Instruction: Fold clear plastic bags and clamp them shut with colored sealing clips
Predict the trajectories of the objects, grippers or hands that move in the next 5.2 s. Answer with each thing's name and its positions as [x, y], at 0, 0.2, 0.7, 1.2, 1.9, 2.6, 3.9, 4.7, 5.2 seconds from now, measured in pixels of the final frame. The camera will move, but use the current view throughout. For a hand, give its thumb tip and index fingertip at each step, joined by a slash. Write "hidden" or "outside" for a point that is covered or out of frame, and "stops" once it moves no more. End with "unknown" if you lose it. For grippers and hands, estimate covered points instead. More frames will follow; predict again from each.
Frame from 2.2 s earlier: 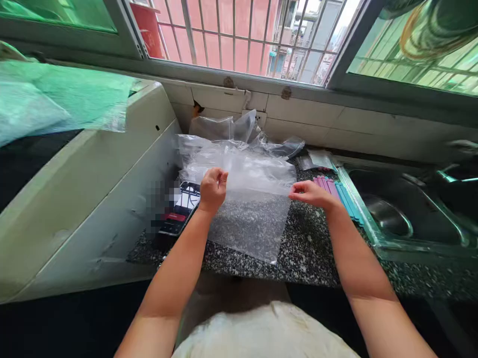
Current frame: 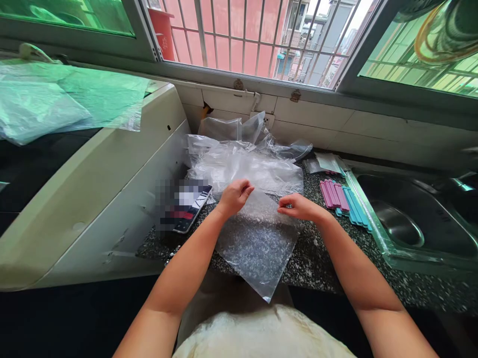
clear plastic bag: [259, 239] [259, 242] [261, 246] [260, 248] [262, 251] [263, 243] [262, 242] stops
left hand: [252, 188]/[247, 194] [253, 189]/[249, 195] [258, 193]/[253, 199] [259, 194]/[255, 200] [262, 197]/[258, 202] [260, 198]/[255, 202] [260, 200]/[260, 204] stops
right hand: [277, 210]/[283, 214] [278, 212]/[284, 215] [276, 210]/[278, 213] [275, 211]/[279, 215] [271, 207]/[274, 212] [277, 202]/[279, 207] [278, 200]/[281, 205] stops

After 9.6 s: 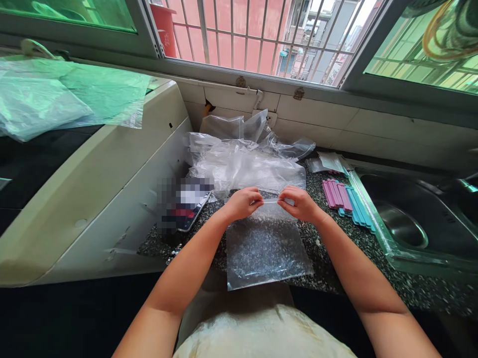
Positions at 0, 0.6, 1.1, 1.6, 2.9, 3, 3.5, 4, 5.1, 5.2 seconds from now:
clear plastic bag: [266, 240] [272, 232] [271, 235] [271, 235] [274, 234] [274, 234] [274, 235] [274, 235] [276, 238] [276, 239]

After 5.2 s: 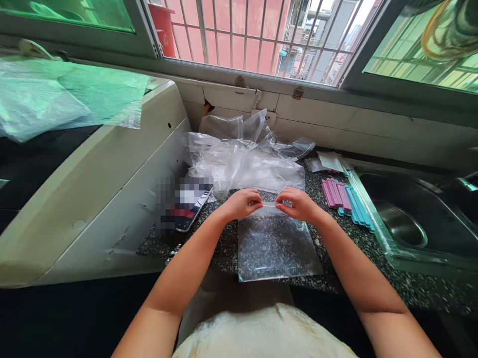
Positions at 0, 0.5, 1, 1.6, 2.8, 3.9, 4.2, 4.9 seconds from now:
left hand: [261, 204]/[261, 208] [262, 205]/[261, 208] [257, 197]/[256, 200] [258, 199]/[257, 203] [259, 200]/[258, 204] [259, 197]/[257, 200] stops

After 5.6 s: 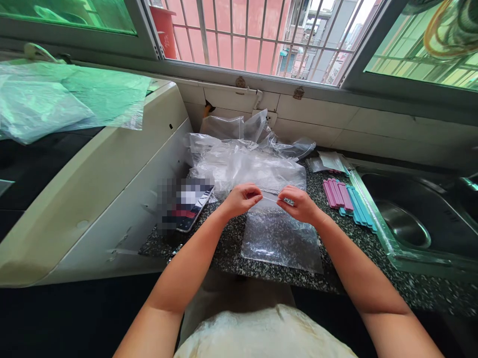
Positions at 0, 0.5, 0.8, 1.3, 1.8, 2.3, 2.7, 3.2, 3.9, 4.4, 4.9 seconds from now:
clear plastic bag: [279, 229] [280, 229] [281, 229] [281, 227] [280, 224] [283, 226] [281, 224] [272, 219] [266, 207] [269, 208] [264, 202]
left hand: [262, 196]/[261, 200] [262, 196]/[261, 201] [265, 199]/[263, 203] [265, 200]/[264, 201] [264, 199]/[264, 204] [266, 202]/[265, 207] [264, 199]/[263, 203] [261, 192]/[258, 196] [247, 178]/[245, 180] [256, 186]/[250, 194] [245, 179]/[244, 184]
right hand: [277, 201]/[280, 206] [276, 202]/[279, 203] [276, 201]/[278, 205] [279, 198]/[282, 203] [282, 194]/[285, 197] [280, 196]/[284, 203] [281, 195]/[284, 196] [286, 191]/[287, 196] [296, 186]/[297, 190] [294, 185]/[295, 190] [293, 185]/[293, 185]

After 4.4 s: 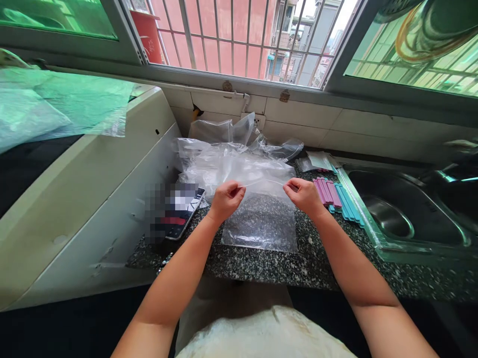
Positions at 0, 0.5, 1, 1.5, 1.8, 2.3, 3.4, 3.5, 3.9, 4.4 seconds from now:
clear plastic bag: [260, 210] [256, 204] [259, 203] [262, 203] [262, 203] [261, 203] [256, 203] stops
left hand: [246, 188]/[240, 197] [235, 182]/[234, 188] [232, 179]/[231, 183] [236, 183]/[236, 189] [238, 184]/[238, 190] [241, 186]/[241, 192] [263, 204]/[259, 208] [263, 205]/[260, 208] [270, 210]/[261, 204] [260, 203]/[256, 203]
right hand: [284, 186]/[285, 191] [283, 186]/[283, 186] [289, 180]/[291, 183] [287, 181]/[288, 185] [284, 183]/[284, 187] [274, 182]/[276, 185] [265, 182]/[262, 182] [264, 181]/[261, 182] [264, 182]/[262, 181] [267, 181]/[266, 183]

